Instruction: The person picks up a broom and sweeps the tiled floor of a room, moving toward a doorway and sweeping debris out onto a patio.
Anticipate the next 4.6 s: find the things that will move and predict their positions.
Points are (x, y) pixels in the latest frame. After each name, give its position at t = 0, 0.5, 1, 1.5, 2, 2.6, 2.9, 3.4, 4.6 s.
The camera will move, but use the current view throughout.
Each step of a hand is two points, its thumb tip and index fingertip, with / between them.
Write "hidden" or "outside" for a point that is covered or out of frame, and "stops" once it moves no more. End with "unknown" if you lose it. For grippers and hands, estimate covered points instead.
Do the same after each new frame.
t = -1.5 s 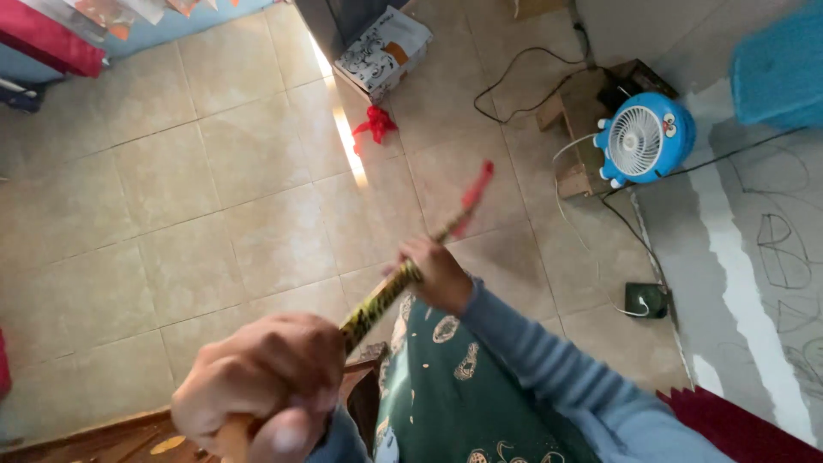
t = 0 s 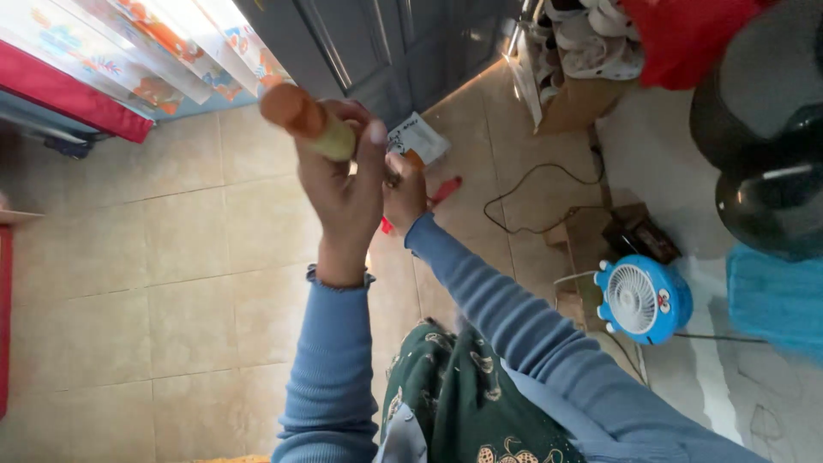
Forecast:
red broom with leopard-print handle: (390, 177) (380, 76) (438, 144) stops
black power cord: (487, 210) (487, 210) (487, 210) (487, 210) (538, 212) (592, 242) (594, 270) (568, 213) (582, 215)
left hand: (375, 125)/(353, 119) outside (486, 146)/(484, 125) (518, 223)/(523, 210) (553, 226)/(550, 221) (605, 223)/(614, 214) (607, 246)/(631, 223) (620, 230)/(631, 219) (544, 211)/(535, 200)
right hand: (370, 172)/(373, 168) (412, 140)/(420, 104) (475, 175)/(486, 150) (538, 250)/(542, 241) (614, 232)/(621, 228) (601, 240)/(606, 225) (623, 246)/(617, 238) (669, 289)/(664, 280) (661, 308)/(678, 307)

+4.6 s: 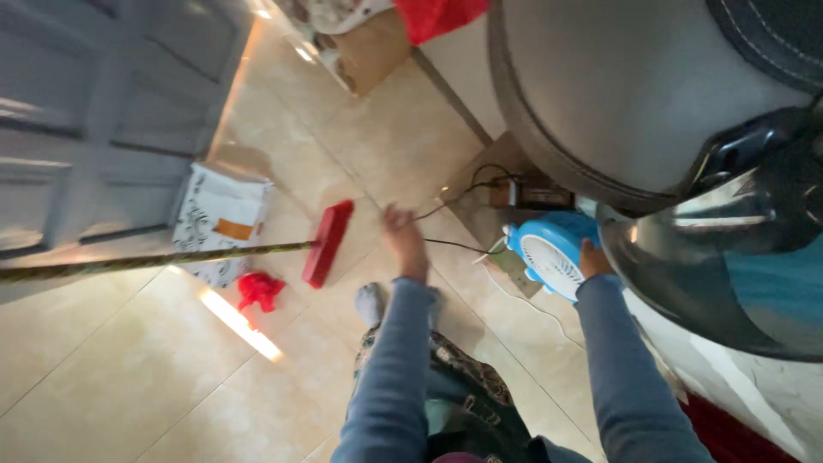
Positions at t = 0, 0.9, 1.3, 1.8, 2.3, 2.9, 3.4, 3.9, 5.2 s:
red broom with leopard-print handle: (193, 256) (63, 248) (14, 260) (248, 277) (306, 260) (112, 294) (152, 321) outside (177, 322)
black power cord: (453, 203) (414, 222) stops
white box with black swirls: (221, 223) (221, 223) (221, 223) (221, 223) (221, 223) (221, 223) (206, 231) (151, 390) (172, 397)
left hand: (411, 216)/(395, 206) outside outside (73, 387)/(84, 401) (147, 450)/(137, 442) outside outside outside outside
right hand: (583, 249)/(598, 236) (106, 297)/(68, 239) (108, 258)/(104, 218) (264, 265)/(272, 255) (314, 231)/(338, 227) (153, 238)/(156, 232) (195, 291)/(195, 288) (105, 461)/(106, 448) (220, 281)/(220, 281)

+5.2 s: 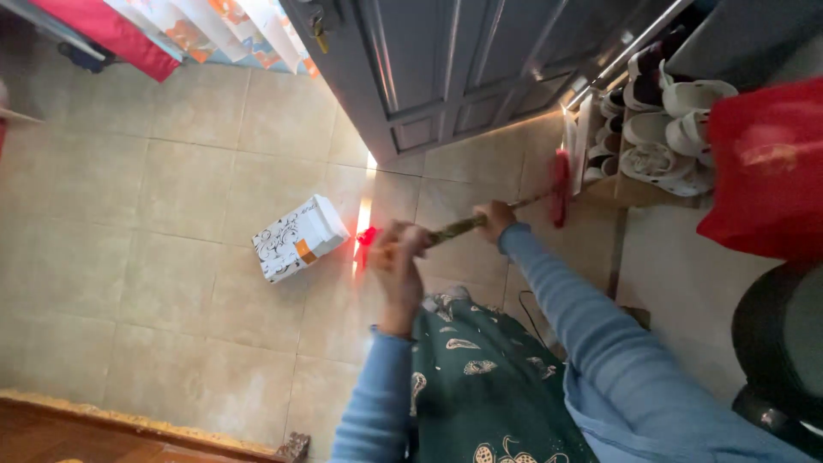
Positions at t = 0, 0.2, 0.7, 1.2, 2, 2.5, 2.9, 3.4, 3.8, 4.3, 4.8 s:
red broom with leopard-print handle: (465, 226) (453, 227) (508, 189) (416, 211) (410, 199) (450, 222) (421, 203) (425, 207) (424, 191) (332, 223) (425, 220)
left hand: (413, 231)/(422, 239) (432, 232)/(425, 256) (458, 210)/(486, 219) (284, 309)/(346, 302) (259, 271)/(294, 277) (369, 252)/(381, 264) (317, 244)/(331, 247) (333, 221)/(339, 225) (338, 197)/(345, 205) (194, 262)/(213, 271) (335, 253)/(346, 261)
right hand: (472, 225)/(474, 225) (449, 225)/(453, 225) (511, 180)/(512, 178) (418, 223)/(428, 218) (422, 209)/(430, 203) (460, 222)/(460, 217) (435, 201)/(437, 202) (443, 211)/(445, 207) (445, 193)/(451, 195) (356, 217)/(362, 220) (449, 224)/(448, 220)

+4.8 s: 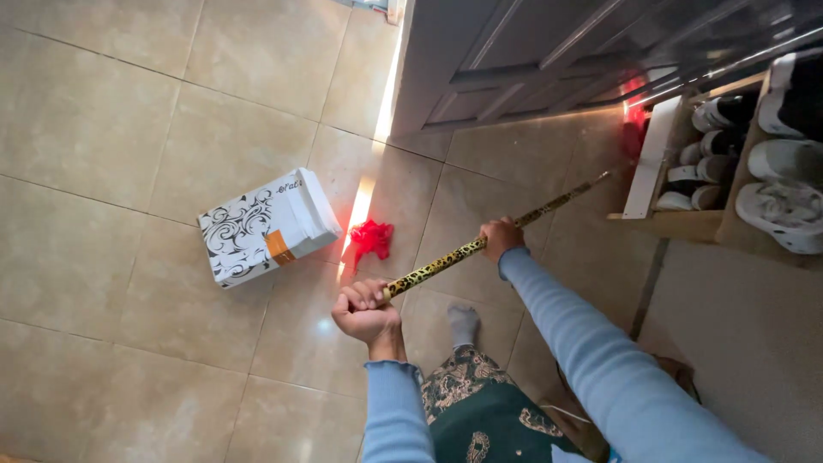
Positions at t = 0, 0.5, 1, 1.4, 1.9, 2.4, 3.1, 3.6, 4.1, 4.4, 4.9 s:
red broom with leopard-print handle: (469, 247) (462, 224) (334, 338) (520, 297) (525, 431) (492, 396) (457, 333) outside (470, 436) (337, 453) (323, 391)
left hand: (342, 293)/(358, 307) (349, 239)/(355, 254) outside (408, 424)/(435, 437) unknown
right hand: (484, 247)/(484, 241) (470, 214)/(483, 221) (334, 284)/(349, 288) (517, 258)/(518, 248) (462, 315)/(475, 317) (432, 303)/(447, 303) (423, 277)/(440, 275) (351, 398)/(370, 389) (448, 347)/(467, 352) (317, 317)/(339, 320) (327, 267)/(343, 265)

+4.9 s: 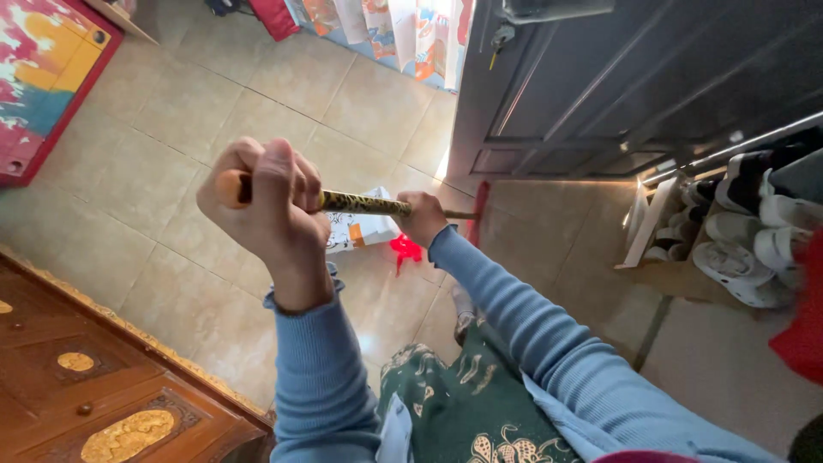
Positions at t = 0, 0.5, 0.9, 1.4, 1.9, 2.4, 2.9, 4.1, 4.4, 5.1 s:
red broom with leopard-print handle: (392, 207) (408, 185) (401, 145) (388, 150) (429, 214) (477, 257) (436, 341) (361, 215) (428, 167) (444, 174)
white box with black swirls: (359, 225) (359, 225) (359, 225) (359, 225) (359, 225) (359, 225) (359, 225) (398, 135) (462, 76) outside
crumpled red plastic bag: (406, 248) (406, 248) (406, 248) (406, 248) (406, 248) (406, 248) (406, 248) (451, 213) (528, 187) (556, 182)
gray paneled door: (617, 84) (617, 84) (617, 84) (623, 40) (681, 134) (770, 209) (641, 224) stops
left hand: (285, 154)/(281, 197) (396, 137)/(384, 168) (389, 89)/(379, 126) (397, 109)/(392, 143) (466, 179)/(457, 180) (506, 244)/(488, 256) (458, 428)/(430, 396) (322, 235)/(329, 233) (401, 171)/(399, 181) (417, 195)/(413, 203)
right hand: (393, 209)/(401, 211) (393, 199)/(395, 202) (375, 171)/(372, 163) (455, 65)/(460, 57) (478, 198)/(486, 192) (528, 301)/(533, 301) (427, 324)/(425, 297) (381, 231)/(381, 226) (451, 173)/(445, 163) (462, 159)/(460, 152)

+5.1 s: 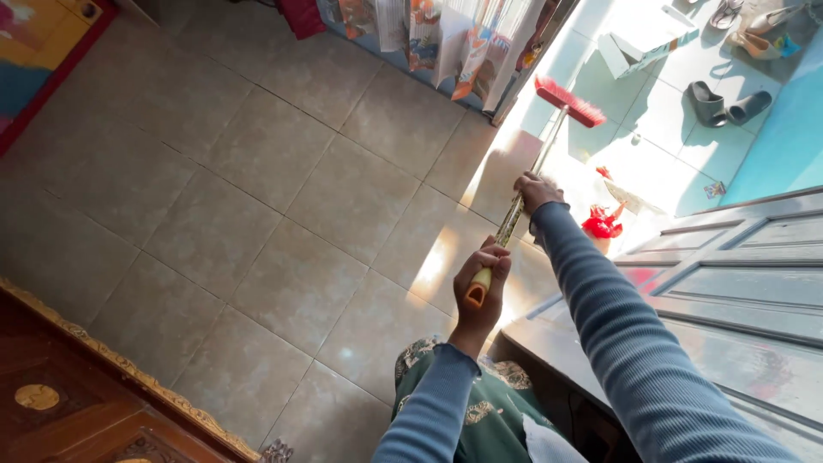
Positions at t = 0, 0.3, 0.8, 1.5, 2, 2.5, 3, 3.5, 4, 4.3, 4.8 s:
red broom with leopard-print handle: (512, 219) (481, 231) (311, 221) (517, 176) (421, 261) (316, 438) (527, 273) outside outside (405, 435) outside
crumpled red plastic bag: (601, 223) (601, 223) (601, 223) (601, 223) (601, 223) (601, 223) (686, 216) hidden hidden hidden hidden
left hand: (507, 257)/(499, 264) (461, 266)/(463, 272) (400, 263)/(365, 240) (496, 210)/(503, 217) (336, 364)/(323, 322) outside (475, 326)/(486, 326) outside outside outside outside
right hand: (517, 194)/(514, 186) (494, 217)/(487, 207) (286, 242)/(298, 234) (529, 177)/(529, 177) (430, 257)/(439, 247) (327, 426)/(328, 413) (524, 253)/(527, 247) outside (350, 460)/(347, 453) (431, 379)/(429, 367) (266, 448)/(243, 456)

